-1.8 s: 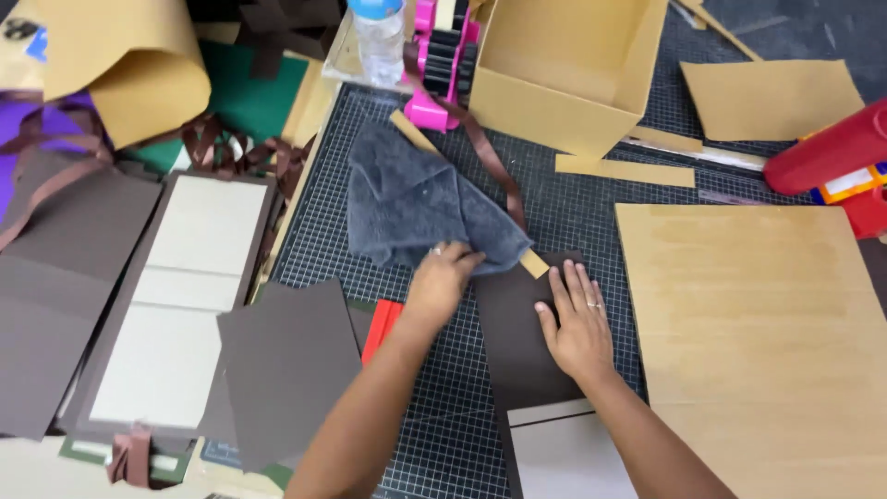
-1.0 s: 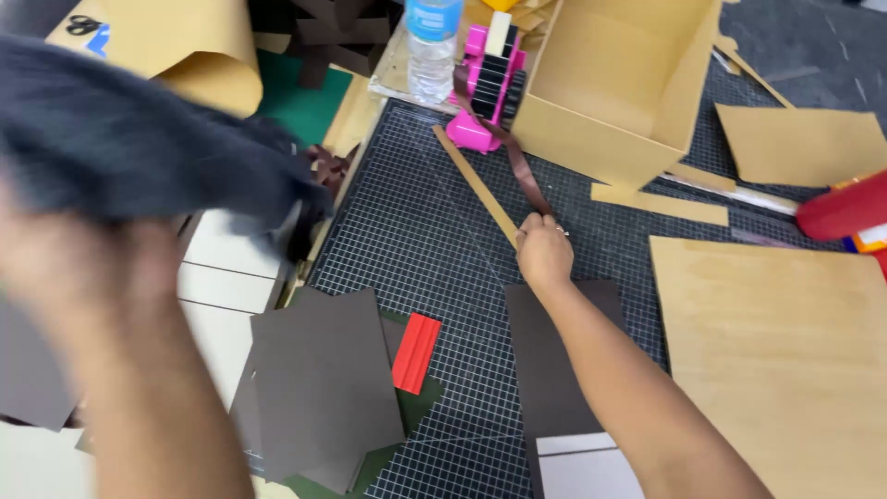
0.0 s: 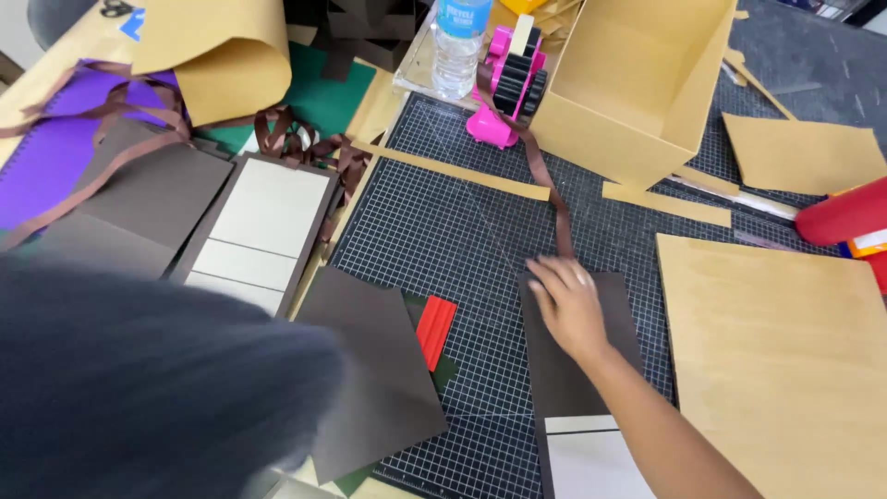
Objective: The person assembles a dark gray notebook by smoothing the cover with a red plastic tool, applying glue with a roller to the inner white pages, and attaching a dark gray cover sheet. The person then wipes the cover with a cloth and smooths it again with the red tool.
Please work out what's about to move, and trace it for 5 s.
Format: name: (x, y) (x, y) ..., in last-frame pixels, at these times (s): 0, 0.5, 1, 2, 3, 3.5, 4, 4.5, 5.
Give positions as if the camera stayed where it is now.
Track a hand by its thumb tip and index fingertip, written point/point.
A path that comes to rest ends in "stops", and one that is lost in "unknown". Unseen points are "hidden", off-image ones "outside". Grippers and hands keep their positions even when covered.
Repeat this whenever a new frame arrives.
blue-gray cloth: (152, 381) (421, 388) (392, 420) (412, 404) (417, 443) (588, 264) (687, 253) (835, 218) (656, 331)
left hand: (26, 9)/outside (535, 317)/(540, 295) (526, 393)/(539, 368) (511, 303)/(513, 279) (546, 428)/(552, 408) (584, 162)/(575, 125) (516, 316)/(485, 266) (489, 377)/(511, 341) (577, 380)/(576, 339)
right hand: (532, 283)/(526, 263) (558, 317)/(553, 299) (559, 315)/(552, 291) (558, 314)/(551, 291) (563, 319)/(555, 296) (590, 307)/(591, 264) (756, 212)/(741, 189) (827, 223)/(884, 183) (527, 282)/(518, 261)

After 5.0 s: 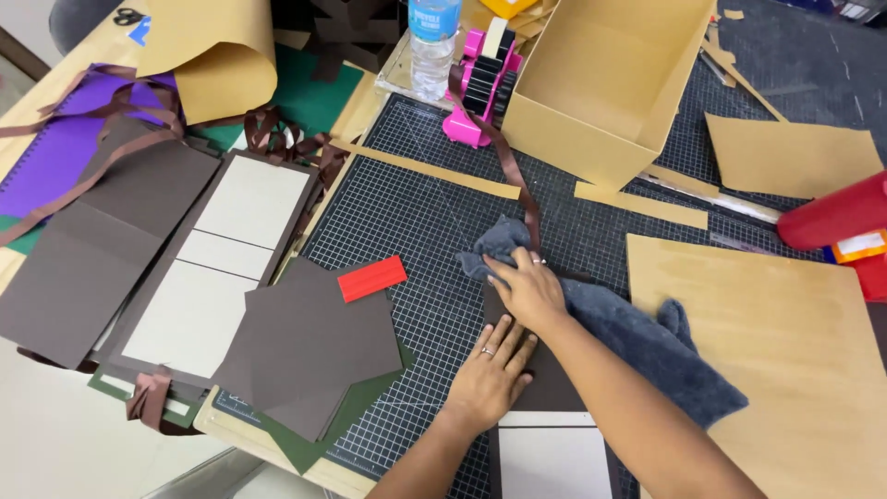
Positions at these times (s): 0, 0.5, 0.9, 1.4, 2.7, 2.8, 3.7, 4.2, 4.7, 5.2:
blue-gray cloth: (617, 330) (631, 344) (646, 336) (666, 342) (677, 321) (679, 323) (774, 322) (758, 94) (496, 99) (480, 185)
dark gray notebook cover with ribbon: (547, 395) (547, 395) (547, 395) (548, 400) (563, 421) (562, 422) (549, 427) (530, 410) (524, 400) (526, 407)
left hand: (533, 375)/(535, 335) (523, 349)/(524, 322) (526, 348)/(517, 306) (524, 334)/(495, 292) (568, 346)/(564, 341) (568, 345)/(565, 342) (525, 333)/(525, 323) (507, 295)/(456, 252) (550, 464)/(556, 409) (549, 470)/(548, 448)
right hand: (492, 278)/(485, 257) (522, 286)/(517, 257) (557, 290)/(555, 264) (592, 295)/(602, 278) (623, 302)/(621, 273) (619, 293)/(617, 277) outside (783, 107)/outside (520, 61)/(513, 10) (371, 285)/(353, 256)

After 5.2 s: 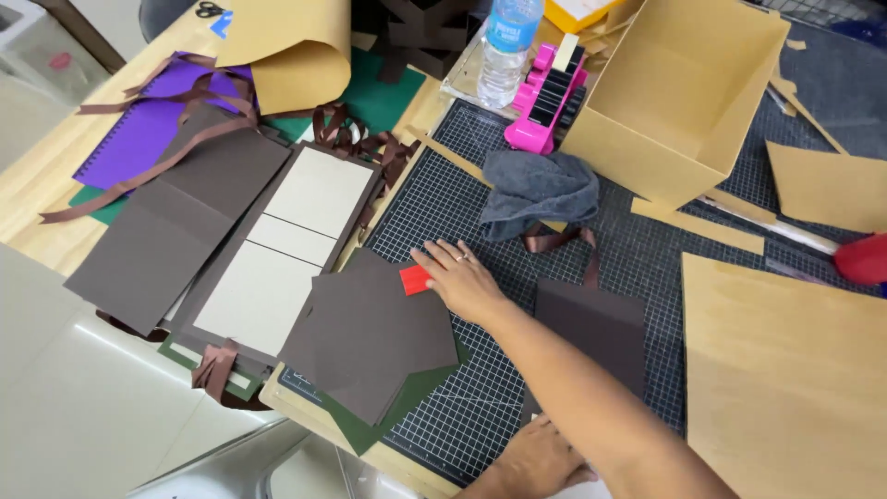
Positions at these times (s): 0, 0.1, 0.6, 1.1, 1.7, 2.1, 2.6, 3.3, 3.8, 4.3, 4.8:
red plastic smoothing tool: (417, 279) (418, 276) (432, 276) (546, 277) (537, 362) (549, 388) (589, 349) (617, 368) (606, 369) (600, 363) (589, 341)
left hand: (595, 475)/(591, 454) (593, 472)/(595, 446) (572, 463)/(588, 437) (571, 463)/(592, 434) (570, 466)/(579, 446) (570, 470)/(577, 445) (566, 475)/(573, 453) (565, 474)/(573, 451) (590, 491)/(599, 460) stops
right hand: (429, 280)/(414, 251) (428, 283)/(415, 243) (440, 287)/(438, 250) (554, 287)/(554, 272) (564, 372)/(538, 346) (567, 401)/(547, 369) (604, 361)/(589, 332) (632, 380)/(618, 352) (624, 382)/(617, 364) (624, 375)/(604, 351) (607, 352)/(601, 339)

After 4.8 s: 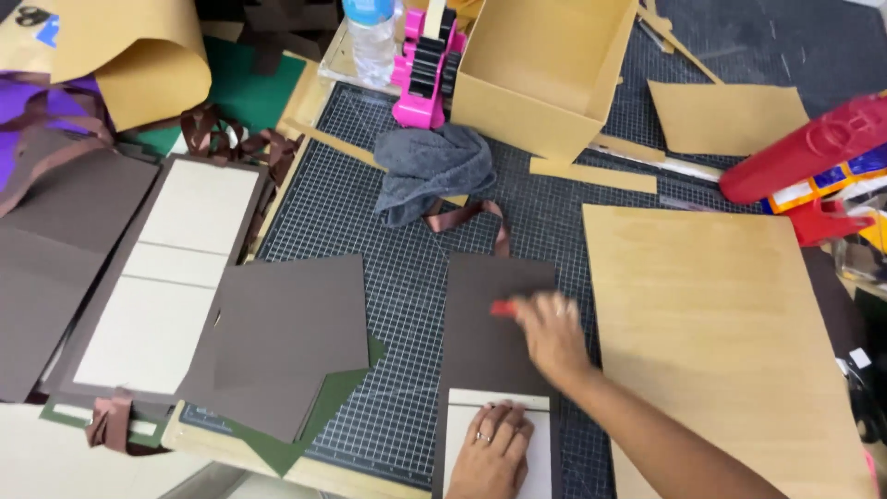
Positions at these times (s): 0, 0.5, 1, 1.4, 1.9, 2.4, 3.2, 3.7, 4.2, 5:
red plastic smoothing tool: (504, 308) (473, 345) (456, 291) (456, 274) (463, 270) (460, 356) (469, 292) (487, 249) (503, 256) (497, 252)
right hand: (522, 315)/(516, 303) (497, 344)/(480, 337) (480, 294)/(464, 283) (477, 282)/(464, 268) (483, 274)/(473, 264) (492, 361)/(468, 347) (491, 296)/(476, 282) (501, 256)/(495, 240) (519, 262)/(513, 251) (522, 260)/(506, 245)

